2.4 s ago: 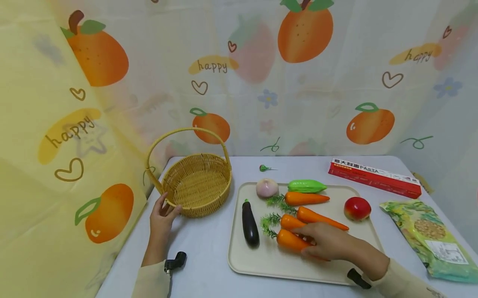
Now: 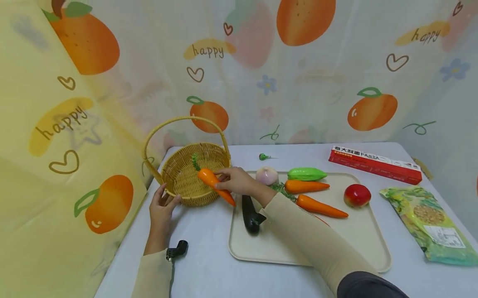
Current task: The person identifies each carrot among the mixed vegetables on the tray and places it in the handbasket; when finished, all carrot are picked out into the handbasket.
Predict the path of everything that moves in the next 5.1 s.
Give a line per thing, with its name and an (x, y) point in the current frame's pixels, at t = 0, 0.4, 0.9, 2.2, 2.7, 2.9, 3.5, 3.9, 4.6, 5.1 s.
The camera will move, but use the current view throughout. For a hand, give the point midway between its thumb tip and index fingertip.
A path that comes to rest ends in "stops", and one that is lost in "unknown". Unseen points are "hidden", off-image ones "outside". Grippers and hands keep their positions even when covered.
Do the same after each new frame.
orange carrot with green top: (214, 184) (198, 179) (188, 172) (190, 180) stops
orange carrot with green top: (320, 220) (320, 220) (320, 220) (320, 220) (320, 220) (320, 220) (320, 220) (320, 220) (297, 217) (293, 216)
right hand: (209, 180) (194, 174) (186, 167) (190, 170) (221, 176) (235, 180) (273, 197) (289, 203) (285, 213) (280, 209)

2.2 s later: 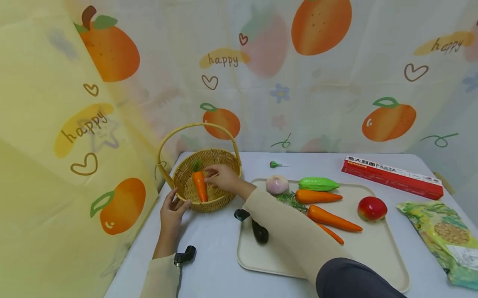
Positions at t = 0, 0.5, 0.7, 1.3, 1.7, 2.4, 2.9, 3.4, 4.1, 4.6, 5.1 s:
orange carrot with green top: (329, 233) (329, 233) (329, 233) (329, 233) (329, 233) (308, 227) (304, 227) (280, 210) (254, 195) (231, 181) (218, 168)
right hand: (201, 174) (231, 182) (245, 186) (283, 205) (300, 212) (295, 222) (290, 217) (268, 199) (243, 184) (222, 170) (211, 157)

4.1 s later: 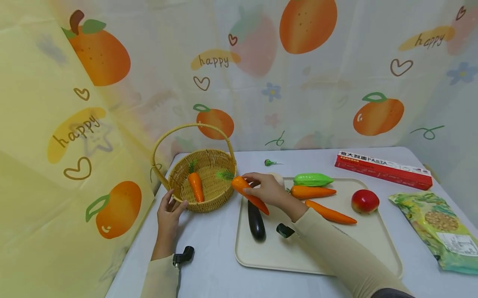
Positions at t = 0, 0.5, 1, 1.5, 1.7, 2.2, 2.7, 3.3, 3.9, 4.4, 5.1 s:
orange carrot with green top: (249, 193) (226, 181) (213, 168) (209, 174) (208, 174) (218, 178) stops
orange carrot with green top: (327, 213) (327, 213) (327, 213) (327, 213) (327, 213) (327, 213) (327, 213) (327, 213) (321, 211) (321, 212) (309, 214)
right hand: (238, 183) (217, 170) (206, 157) (202, 163) (201, 163) (207, 168) (238, 177) (281, 194) (310, 203) (309, 209) (295, 210)

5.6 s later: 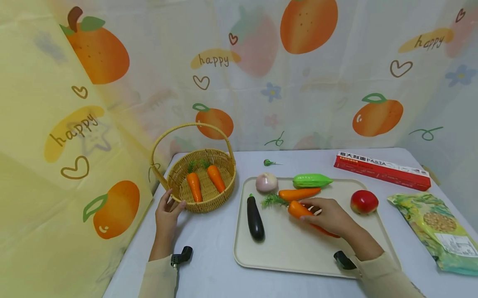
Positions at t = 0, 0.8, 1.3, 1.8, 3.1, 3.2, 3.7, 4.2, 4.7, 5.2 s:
orange carrot with green top: (308, 216) (295, 207) (269, 195) (246, 188) (208, 172) (208, 172) (208, 175) (207, 183) stops
right hand: (294, 210) (283, 201) (259, 187) (235, 181) (200, 163) (200, 164) (200, 168) (203, 168) (225, 179) (261, 187)

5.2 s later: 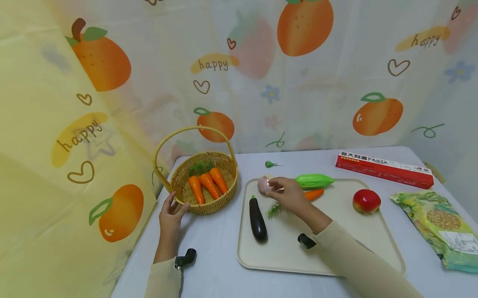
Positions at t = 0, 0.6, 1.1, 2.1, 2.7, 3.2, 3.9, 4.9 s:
orange carrot with green top: (310, 196) (297, 200) (298, 200) (295, 201) (276, 197) (263, 195) (243, 185) (215, 162)
right hand: (263, 188) (286, 191) (290, 200) (287, 201) (269, 195) (255, 190) (234, 179) (209, 156)

